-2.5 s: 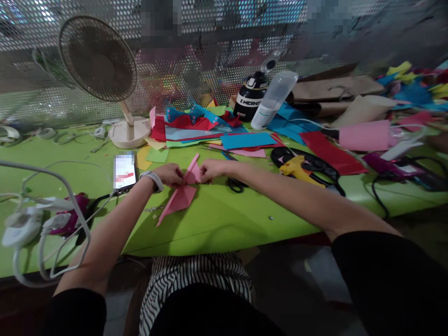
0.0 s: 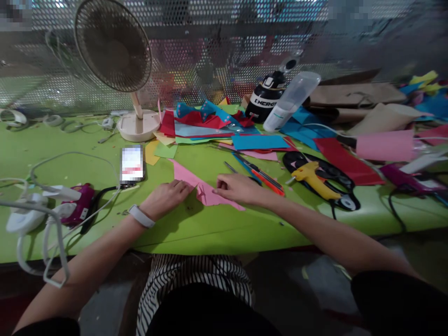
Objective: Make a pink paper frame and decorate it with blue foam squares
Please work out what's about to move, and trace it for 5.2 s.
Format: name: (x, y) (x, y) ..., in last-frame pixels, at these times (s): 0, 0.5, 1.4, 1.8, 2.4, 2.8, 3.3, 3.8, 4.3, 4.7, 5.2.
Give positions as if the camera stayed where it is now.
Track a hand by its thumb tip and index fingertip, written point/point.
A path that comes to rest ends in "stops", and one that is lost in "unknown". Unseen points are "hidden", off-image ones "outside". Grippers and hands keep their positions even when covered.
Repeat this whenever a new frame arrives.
left hand: (181, 193)/(191, 189) (182, 191)/(191, 188) (190, 183)/(190, 185) (189, 181)/(187, 186) (193, 188)/(189, 193) (194, 192)/(191, 196) (193, 198)/(190, 202) (183, 193)/(190, 189) (193, 199)/(197, 197) (198, 204)/(201, 197) (197, 204)/(199, 196)
right hand: (213, 192)/(219, 191) (214, 192)/(220, 191) (204, 185)/(210, 183) (205, 184)/(209, 184) (206, 178)/(205, 178) (206, 194)/(212, 192) (204, 197)/(209, 192) (205, 184)/(205, 186) (205, 186)/(206, 187) (204, 183)/(206, 185) (203, 182)/(207, 186)

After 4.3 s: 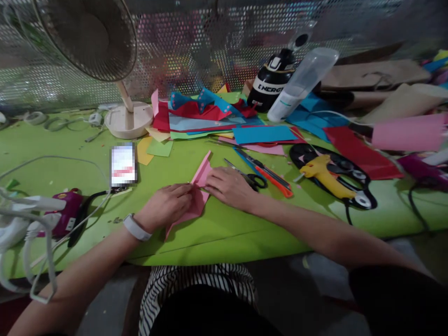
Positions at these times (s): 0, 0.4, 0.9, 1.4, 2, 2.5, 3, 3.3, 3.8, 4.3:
left hand: (191, 202)/(195, 199) (196, 209)/(199, 200) (195, 208)/(197, 199) (194, 207)/(197, 197) (200, 210)/(199, 192) (203, 215)/(200, 190) (206, 213)/(200, 191) (206, 212)/(199, 191) (206, 212)/(198, 193) (207, 212)/(201, 190)
right hand: (203, 188)/(205, 188) (202, 184)/(205, 186) (201, 183)/(206, 187) (199, 183)/(207, 186) (199, 183)/(206, 185) (202, 183)/(206, 185) (201, 183)/(205, 185) (202, 183)/(201, 182) (213, 181)/(204, 178) (204, 200)/(198, 181)

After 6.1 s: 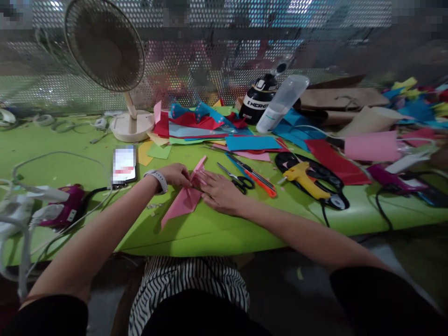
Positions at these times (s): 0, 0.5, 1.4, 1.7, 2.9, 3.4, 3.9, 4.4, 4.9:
left hand: (190, 188)/(188, 186) (189, 187)/(187, 186) (191, 187)/(188, 185) (191, 187)/(188, 184) (195, 202)/(193, 199) (192, 203)/(187, 199) (197, 203)/(185, 198) stops
right hand: (201, 195)/(195, 183) (201, 195)/(195, 184) (201, 195)/(197, 184) (201, 194)/(195, 183) (196, 189)/(203, 185) (200, 189)/(200, 191) (200, 189)/(200, 188) (202, 191)/(200, 190) (202, 193)/(197, 192)

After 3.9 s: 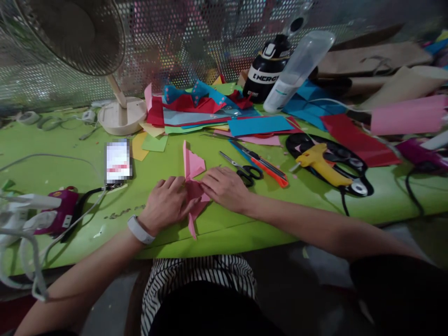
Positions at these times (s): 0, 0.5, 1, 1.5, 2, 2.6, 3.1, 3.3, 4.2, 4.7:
left hand: (198, 200)/(185, 194) (198, 199)/(185, 195) (199, 200)/(184, 196) (198, 199)/(184, 197) (196, 199)/(191, 188) (198, 200)/(187, 194) (198, 198)/(188, 192) (197, 193)/(192, 192) (193, 197)/(197, 194) (193, 196)/(197, 194)
right hand: (200, 184)/(200, 182) (202, 185)/(200, 185) (202, 188)/(197, 187) (202, 189)/(197, 188) (201, 195)/(199, 193) (201, 196)/(200, 193) (202, 195)/(200, 194) (204, 195)/(202, 195) (203, 181)/(202, 183) (203, 182)/(203, 183)

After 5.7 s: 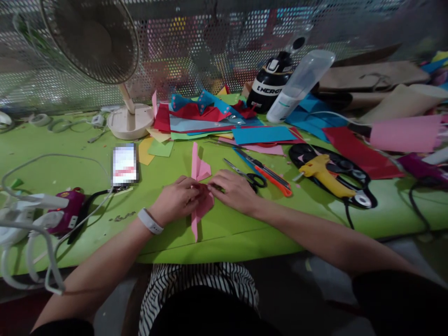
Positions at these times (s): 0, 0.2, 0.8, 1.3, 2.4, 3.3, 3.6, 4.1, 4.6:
left hand: (199, 198)/(204, 196) (199, 195)/(202, 194) (198, 196)/(201, 192) (195, 191)/(201, 184) (198, 192)/(202, 183) (196, 194)/(201, 184) stops

